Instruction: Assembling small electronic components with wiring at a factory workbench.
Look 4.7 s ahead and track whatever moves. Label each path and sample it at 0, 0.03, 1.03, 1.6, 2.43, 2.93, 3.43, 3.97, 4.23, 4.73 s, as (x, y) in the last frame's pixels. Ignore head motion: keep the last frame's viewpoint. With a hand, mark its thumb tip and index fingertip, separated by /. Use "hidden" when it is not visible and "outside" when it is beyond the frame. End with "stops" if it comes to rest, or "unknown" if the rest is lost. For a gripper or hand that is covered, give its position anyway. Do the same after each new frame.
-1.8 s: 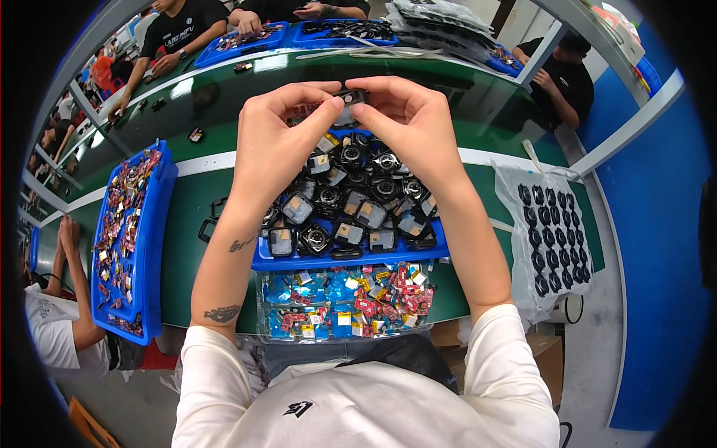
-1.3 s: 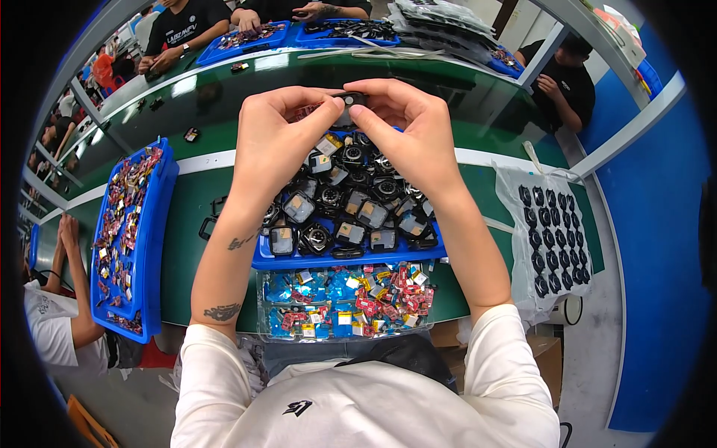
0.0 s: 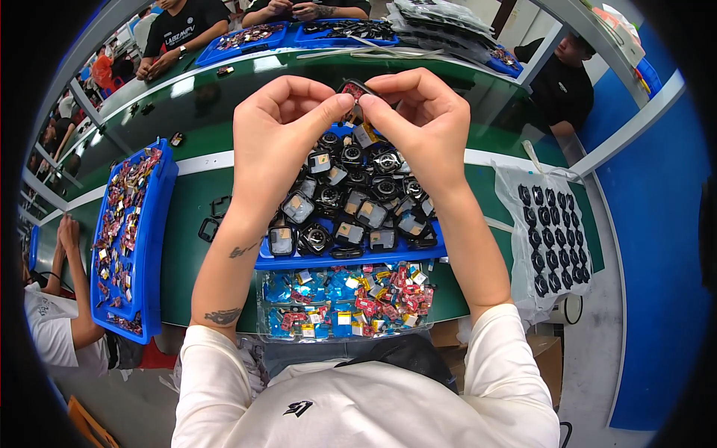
black watch case: (354, 92) (353, 91) hidden hidden hidden hidden hidden (378, 117) stops
red circuit board with battery: (353, 95) (352, 94) hidden hidden hidden hidden hidden (385, 119) stops
red circuit board with battery: hidden hidden hidden (351, 312) (294, 123) (336, 112) (319, 121) (289, 110) (283, 105) (296, 102)
black watch case: hidden hidden hidden hidden hidden hidden hidden hidden (354, 153) (374, 110)
left hand: (345, 96)/(337, 99) (343, 95)/(334, 98) (324, 80)/(329, 80) (358, 110)/(356, 118) (336, 122)/(341, 110) (358, 125)/(353, 111) (360, 127)/(358, 126) (333, 110)/(333, 109) (326, 103)/(327, 106) (330, 96)/(333, 100)
right hand: (368, 97)/(373, 87) (368, 97)/(373, 86) (435, 142)/(413, 106) (373, 301)/(375, 290) (362, 130)/(363, 120) (394, 112)/(381, 97) (386, 115)/(389, 106) (357, 187)/(346, 177) (356, 162)/(359, 151) (382, 89)/(367, 95)

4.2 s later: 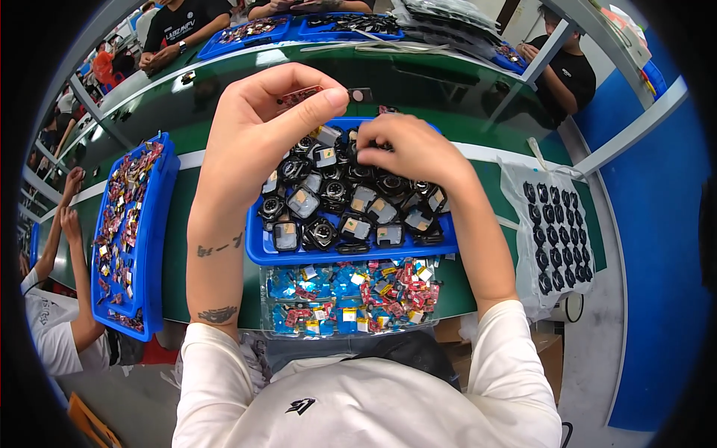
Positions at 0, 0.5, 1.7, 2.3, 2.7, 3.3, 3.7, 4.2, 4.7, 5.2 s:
red circuit board with battery: (300, 96) (312, 94) (352, 95) (385, 92) (434, 76) (432, 139) (432, 139) (432, 139) (432, 139) hidden
black watch case: (365, 148) (391, 104) (377, 101) (388, 90) (436, 72) (428, 137) (428, 137) (428, 137) (428, 137) hidden
red circuit board with battery: hidden hidden hidden hidden hidden hidden (407, 277) (410, 234) (388, 197) (348, 124)
left hand: (338, 96)/(338, 100) (342, 89)/(344, 93) (351, 103)/(346, 91) (369, 105)/(364, 104) (333, 76)/(323, 80) (334, 74)/(334, 78) (370, 105)/(365, 107) (385, 149)/(380, 141) (374, 169)/(371, 157) (335, 119)/(324, 120)
right hand: (363, 156)/(366, 146) (392, 83)/(377, 89) (378, 91)/(370, 72) (382, 92)/(389, 83) (438, 70)/(438, 63) (436, 158)/(438, 154) (413, 275)/(412, 266) (420, 230)/(421, 223) (399, 205)/(395, 190) (360, 118)/(357, 97)

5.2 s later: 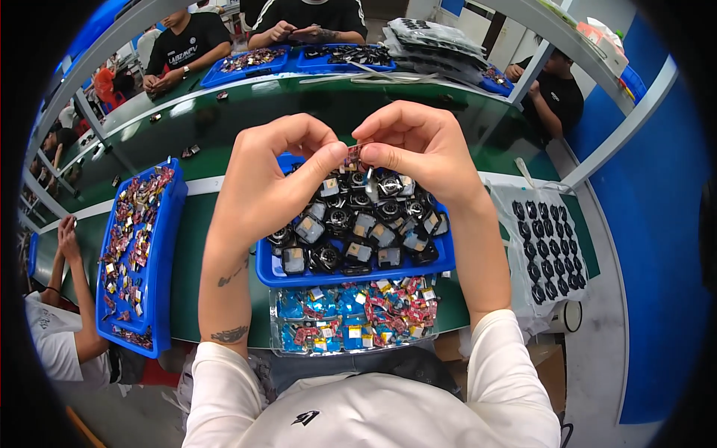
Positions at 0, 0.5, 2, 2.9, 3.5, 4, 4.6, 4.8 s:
red circuit board with battery: (354, 157) (367, 150) (344, 154) (317, 139) (328, 144) (325, 145) (322, 148) (331, 145)
black watch case: hidden hidden hidden (362, 164) (361, 146) stops
left hand: (344, 153)/(333, 153) (357, 146)/(341, 150) (365, 146)/(362, 149) (328, 127)/(336, 129) (347, 138)/(345, 134) stops
right hand: (365, 152)/(362, 133) (374, 159)/(375, 155) (386, 141)/(392, 131) (367, 167)/(356, 159) (364, 135)/(348, 123) (360, 145)/(341, 120) (359, 139)/(339, 121) (365, 132)/(344, 117)

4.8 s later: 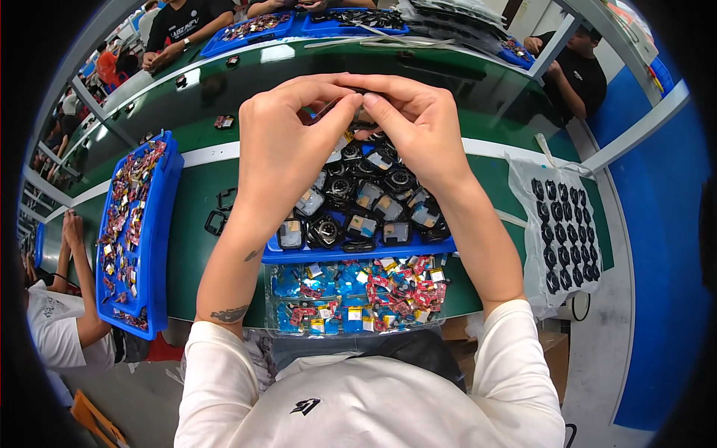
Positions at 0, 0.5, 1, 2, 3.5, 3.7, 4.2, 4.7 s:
red circuit board with battery: (327, 110) (367, 95) (359, 97) (456, 114) hidden hidden hidden hidden
black watch case: (361, 110) (374, 93) (364, 94) (454, 111) hidden hidden hidden hidden
red circuit board with battery: hidden hidden hidden hidden (359, 148) (382, 122) (357, 87) (350, 114)
left hand: (349, 100)/(343, 93) (361, 106)/(358, 107) (351, 106)/(327, 91) (331, 69)/(328, 89) (346, 130)/(347, 137) (354, 117)/(357, 118) (332, 87)/(330, 88) (367, 113)/(368, 95)
right hand: (366, 94)/(342, 78) (384, 84)/(373, 68) (372, 97)/(365, 77) (464, 106)/(463, 108) (386, 143)/(386, 112) (402, 124)/(405, 97) (365, 134)/(361, 74) (394, 98)/(383, 86)

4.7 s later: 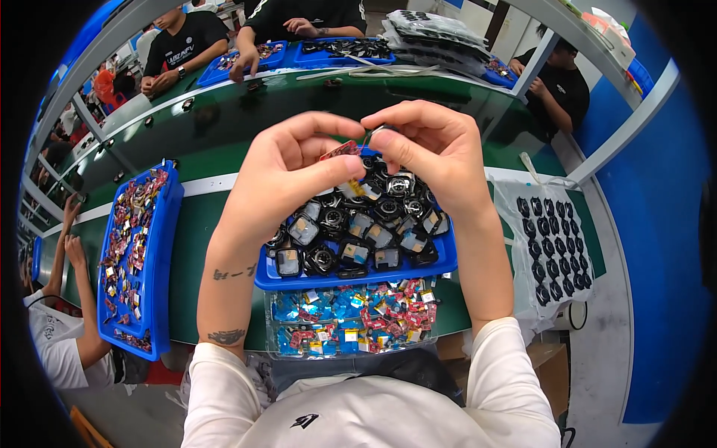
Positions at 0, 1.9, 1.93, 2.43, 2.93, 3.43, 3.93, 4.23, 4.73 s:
red circuit board with battery: (341, 152) (319, 151) (317, 152) (305, 150) (307, 148) (311, 150) (313, 149) (329, 146) (358, 139)
black watch case: hidden hidden hidden (348, 207) (368, 140) (354, 145) (352, 148) (358, 145) (372, 128)
left hand: (355, 152)/(356, 133) (347, 148)/(346, 145) (349, 148)/(347, 144) (340, 148)/(340, 145) (342, 139)/(338, 142) (342, 135)/(339, 140) (341, 135)/(336, 140) (345, 135)/(341, 135) (354, 145)/(352, 141)
right hand: (378, 137)/(368, 125) (386, 179)/(380, 170) (379, 194)/(370, 182) (364, 208)/(361, 197) (373, 133)/(364, 114) (364, 133)/(353, 110) (357, 136)/(350, 117) (365, 125)/(364, 112) (373, 123)/(374, 103)

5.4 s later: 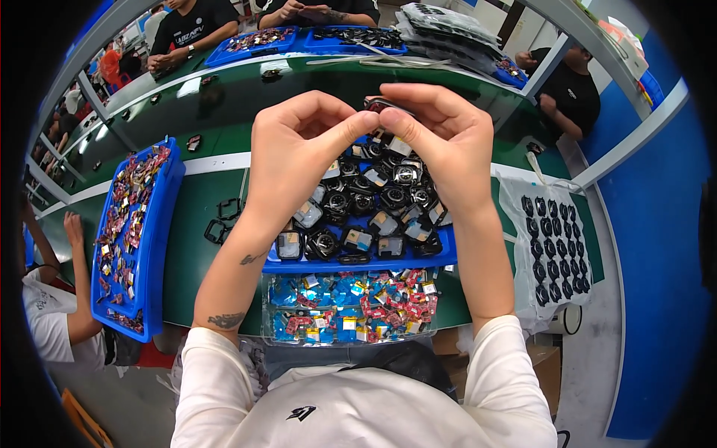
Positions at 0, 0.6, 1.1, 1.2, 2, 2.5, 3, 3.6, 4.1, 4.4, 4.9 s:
red circuit board with battery: (375, 108) (441, 139) (405, 131) (405, 131) (405, 131) (405, 131) (405, 131) (405, 131) (405, 131) (405, 131) hidden
black watch case: (388, 109) (441, 135) (402, 128) (402, 128) (402, 128) (402, 128) (402, 128) (402, 128) (402, 128) (402, 128) hidden
red circuit board with battery: hidden hidden (395, 303) (391, 308) (390, 196) (379, 148) (392, 168) (390, 175) (391, 186) (371, 159) (364, 143)
left hand: (365, 113)/(357, 114) (340, 94)/(336, 105) (363, 104)/(358, 110) (368, 112)/(363, 113) (377, 181)/(374, 161) (359, 151)/(352, 151) (374, 168)/(376, 111) (375, 187)/(394, 147) (371, 181)/(393, 165) (382, 172)/(382, 148) (372, 149)/(375, 135)
right hand: (387, 113)/(385, 97) (445, 127)/(446, 129) (396, 310)/(396, 293) (392, 319)/(395, 304) (384, 204)/(384, 191) (387, 159)/(383, 147) (408, 179)/(407, 169) (412, 179)/(407, 172) (427, 132)/(409, 122) (410, 148)/(398, 140) (407, 124)/(402, 122)

